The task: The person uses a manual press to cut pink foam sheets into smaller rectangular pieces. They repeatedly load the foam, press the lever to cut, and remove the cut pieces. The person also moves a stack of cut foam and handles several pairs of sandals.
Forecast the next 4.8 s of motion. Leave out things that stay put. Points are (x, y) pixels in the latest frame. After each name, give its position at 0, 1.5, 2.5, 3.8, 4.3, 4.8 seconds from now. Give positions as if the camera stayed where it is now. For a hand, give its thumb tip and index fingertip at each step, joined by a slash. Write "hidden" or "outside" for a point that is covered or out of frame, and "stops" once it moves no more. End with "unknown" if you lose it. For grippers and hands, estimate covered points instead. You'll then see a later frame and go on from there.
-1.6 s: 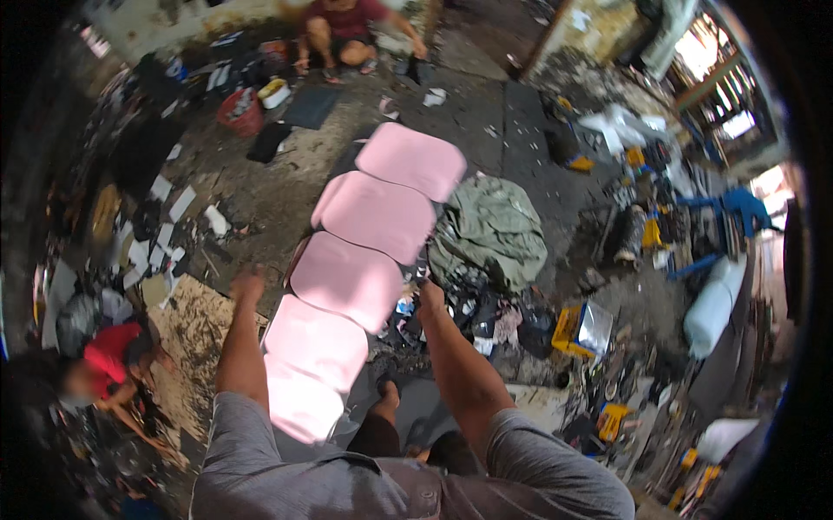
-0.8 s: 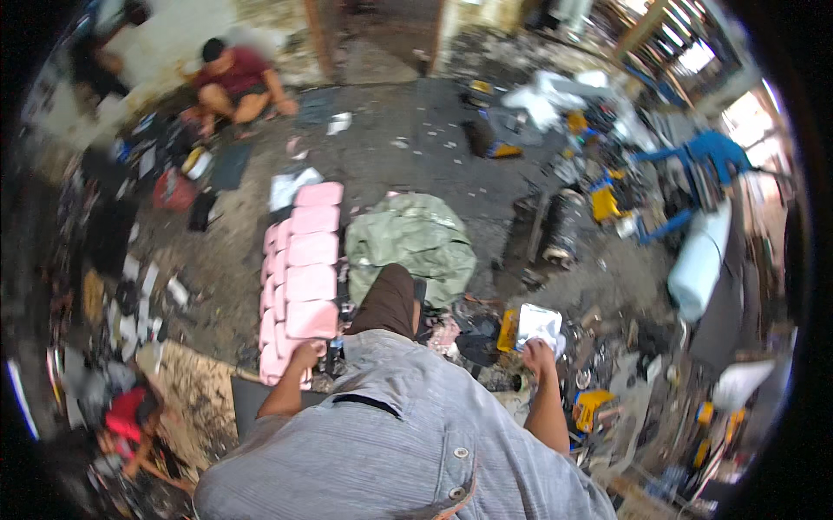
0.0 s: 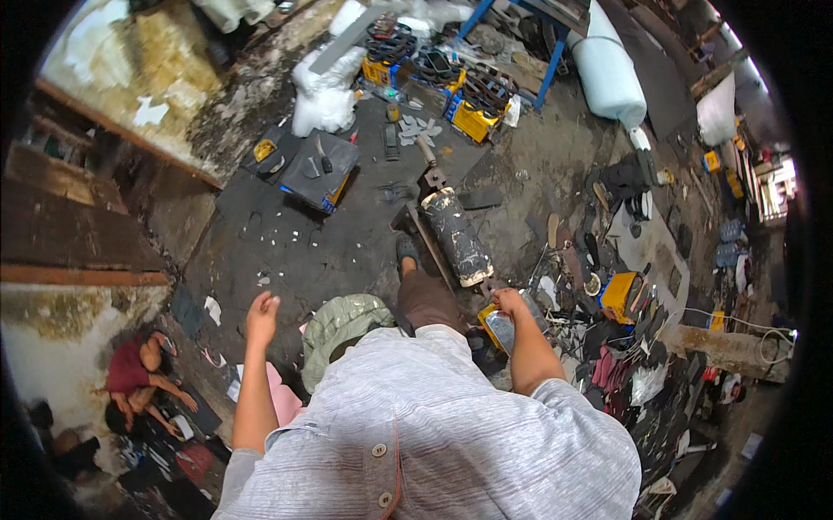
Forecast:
hand-cranked roller press: (454, 237) (431, 222) (297, 385) (258, 379) (270, 356) (261, 340)
pink and black foam strip: (281, 396) (281, 396) (281, 396) (281, 396) (281, 396) (327, 443)
left hand: (277, 300)/(269, 293) (347, 233)/(342, 234) (385, 388)/(394, 387) (297, 375)/(301, 366) (353, 434)/(358, 438) (308, 436)/(300, 453)
right hand: (489, 289)/(491, 295) (514, 226)/(515, 242) (239, 379)/(234, 361) (302, 321)/(299, 310) (299, 325)/(297, 306) (296, 309)/(293, 300)

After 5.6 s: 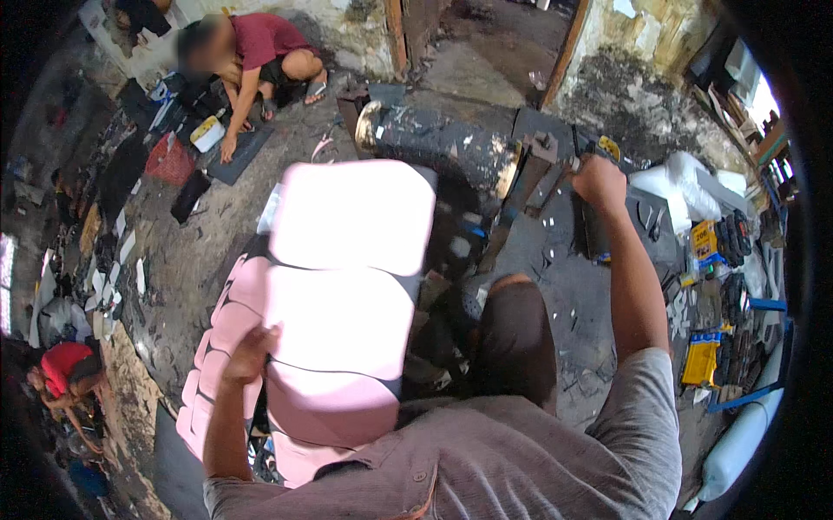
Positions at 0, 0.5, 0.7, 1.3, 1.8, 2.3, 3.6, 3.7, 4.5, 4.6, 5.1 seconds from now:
hand-cranked roller press: (440, 149) (441, 147) (443, 164) (445, 151) (441, 165) (450, 139) (465, 150) (465, 148) (454, 156) (454, 168) (465, 166)
pink and black foam strip: (338, 325) (388, 296) (397, 274) (418, 240) (439, 180) (437, 204) stops
pink and black foam strip: (232, 341) (232, 341) (232, 341) (232, 341) (232, 341) (232, 341) (262, 340) (263, 341) (399, 318) (405, 312) (404, 263)
left hand: (278, 331)/(284, 331) (333, 299)/(332, 292) (345, 271)/(347, 276) (352, 337)/(346, 336) (368, 251)/(364, 259) (340, 241)/(341, 246) (255, 320)/(218, 316) (254, 321)/(220, 319) (352, 339)/(325, 311) (355, 340)/(329, 312) (391, 198)/(369, 214)
right hand: (570, 172)/(587, 173) (575, 176)/(589, 171) (576, 137)/(583, 135) (553, 305)/(553, 294) (536, 190)/(544, 188) (577, 260)/(582, 249) (602, 202)/(611, 196) (602, 202)/(611, 195) (607, 192)/(614, 185) (614, 177)/(619, 169) (526, 274)/(530, 269)

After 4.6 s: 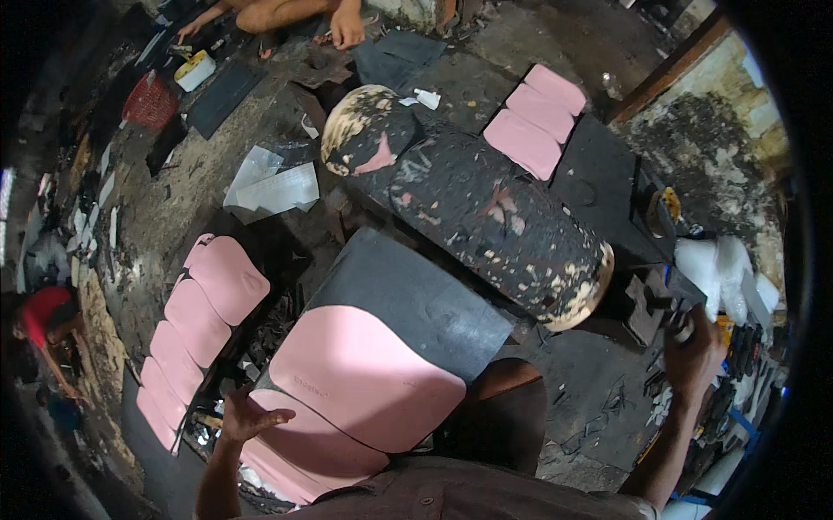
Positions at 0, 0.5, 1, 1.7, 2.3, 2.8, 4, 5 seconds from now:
hand-cranked roller press: (466, 208) (489, 177) (523, 178) (451, 206) (471, 184) (439, 202) (517, 184) (476, 190)
pink and black foam strip: (341, 409) (361, 335) (409, 315) (419, 315) (436, 286) (580, 107) stops
pink and black foam strip: (185, 341) (185, 341) (185, 341) (185, 341) (185, 341) (185, 341) (190, 349) (359, 358)
left hand: (283, 418)/(259, 376) (346, 263)/(315, 273) (323, 310)/(310, 319) (305, 376)/(293, 388) (349, 305)/(334, 318) (269, 291)/(266, 297) (206, 315)/(170, 287) (317, 334)/(305, 308)
right hand: (678, 328)/(690, 325) (519, 337)/(527, 328) (519, 445)/(528, 429) (633, 223)/(643, 223) (540, 450)/(551, 428) (553, 307)/(558, 305) (669, 357)/(683, 338) (557, 296)/(566, 294)

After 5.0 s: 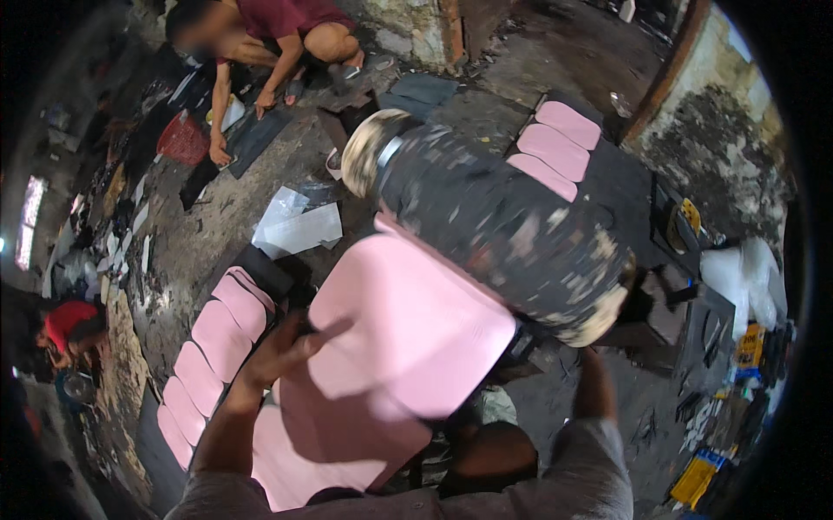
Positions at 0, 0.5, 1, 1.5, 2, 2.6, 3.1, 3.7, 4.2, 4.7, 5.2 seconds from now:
hand-cranked roller press: (492, 224) (484, 224) (468, 231) (490, 235) (494, 238) (558, 207) (512, 223) (494, 249) (496, 219) (513, 242) (493, 228)
pink and black foam strip: (364, 377) (408, 338) (439, 322) (459, 321) (549, 152) stops
pink and black foam strip: (206, 367) (206, 367) (206, 367) (206, 367) (206, 367) (198, 376) (216, 406) (388, 399) (372, 377) (442, 336) (456, 324)
left hand: (329, 357)/(321, 334) (284, 441)/(281, 431) (330, 374)/(329, 354) (358, 311)/(366, 314) (236, 329)/(233, 326) (226, 346)/(193, 319) (197, 372)/(175, 366) (344, 356)/(320, 339) (292, 380)/(272, 394) (307, 414)/(287, 412) (383, 320)/(382, 317)
right hand: (579, 324)/(588, 321) (577, 485)/(591, 465) (535, 401)/(544, 390) (692, 377)/(704, 360) (539, 464)/(546, 449) (590, 451)/(594, 434) (700, 359)/(715, 358) (698, 287)/(711, 274) (521, 440)/(529, 426) (697, 398)/(707, 394) (525, 438)/(531, 427)

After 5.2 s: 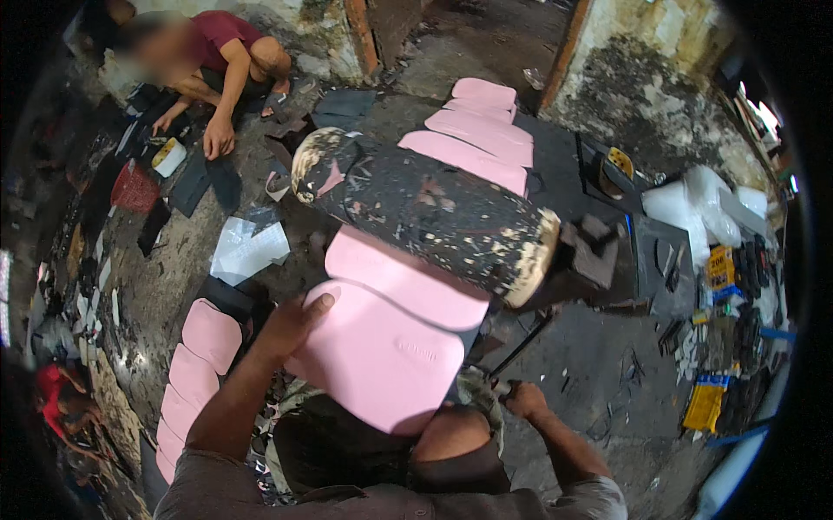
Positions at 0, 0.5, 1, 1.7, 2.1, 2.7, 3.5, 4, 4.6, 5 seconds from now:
hand-cranked roller press: (424, 214) (429, 216) (432, 225) (413, 226) (439, 202) (443, 196) (422, 219) (421, 215) (424, 222) (440, 235)
pink and black foam strip: (397, 299) (414, 300) (404, 253) stops
pink and black foam strip: (190, 383) (190, 383) (190, 383) (187, 418) (188, 420) (178, 424) (219, 444) (236, 424) (325, 411) (361, 339)
stack of pink foam strips: (257, 378) (257, 378) (257, 378) (257, 378) (248, 394) (224, 415) (210, 411) stops
left hand: (326, 303)/(328, 305) (325, 304)/(326, 317) (270, 353)/(272, 354) (210, 420)/(223, 412) (206, 414)/(227, 422) (192, 427)/(201, 420) (247, 392)/(213, 391) (232, 393)/(213, 387) (270, 389)/(272, 411) (292, 342)/(294, 370)
right hand: (505, 403)/(510, 393) (668, 266)/(674, 264) (511, 410)/(518, 404) (653, 288)/(672, 271) (671, 259)/(679, 240) (666, 253)/(671, 228) (653, 288)/(662, 265) (643, 307)/(661, 279) (641, 318)/(657, 318) (569, 243)/(577, 241)

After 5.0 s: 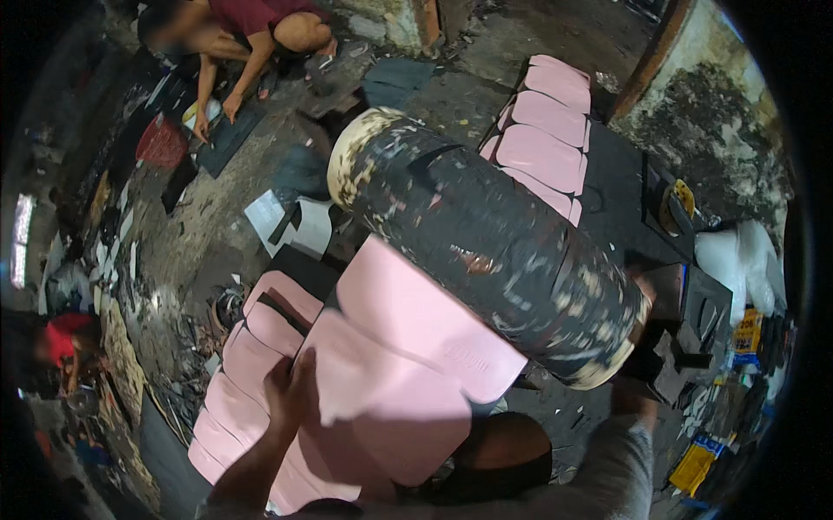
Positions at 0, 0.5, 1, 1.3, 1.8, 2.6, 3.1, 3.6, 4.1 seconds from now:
hand-cranked roller press: (488, 244) (495, 218) (471, 225) (472, 205) (483, 242) (470, 258) (482, 243) stops
pink and black foam strip: (384, 396) (399, 386) (451, 329) (432, 339) (454, 348) (572, 145) (572, 145) (571, 140) (557, 140)
pink and black foam strip: (245, 380) (245, 380) (245, 380) (245, 380) (245, 380) (263, 371) (238, 401) (241, 429) (266, 431)
left hand: (306, 352)/(304, 378) (313, 392)/(314, 391) (326, 346)/(309, 359) (343, 337)/(334, 351) (340, 327)/(331, 346) (258, 362)/(229, 338) (209, 377)/(202, 365) (206, 404)/(201, 394) (251, 387)/(238, 381)
right hand: (622, 283)/(630, 282) (538, 499)/(556, 482) (592, 317)/(600, 312) (510, 450)/(520, 434) (709, 278)/(715, 271) (641, 446)/(653, 443) (705, 250)/(686, 265) (648, 120)/(651, 120) (598, 133)/(607, 122)

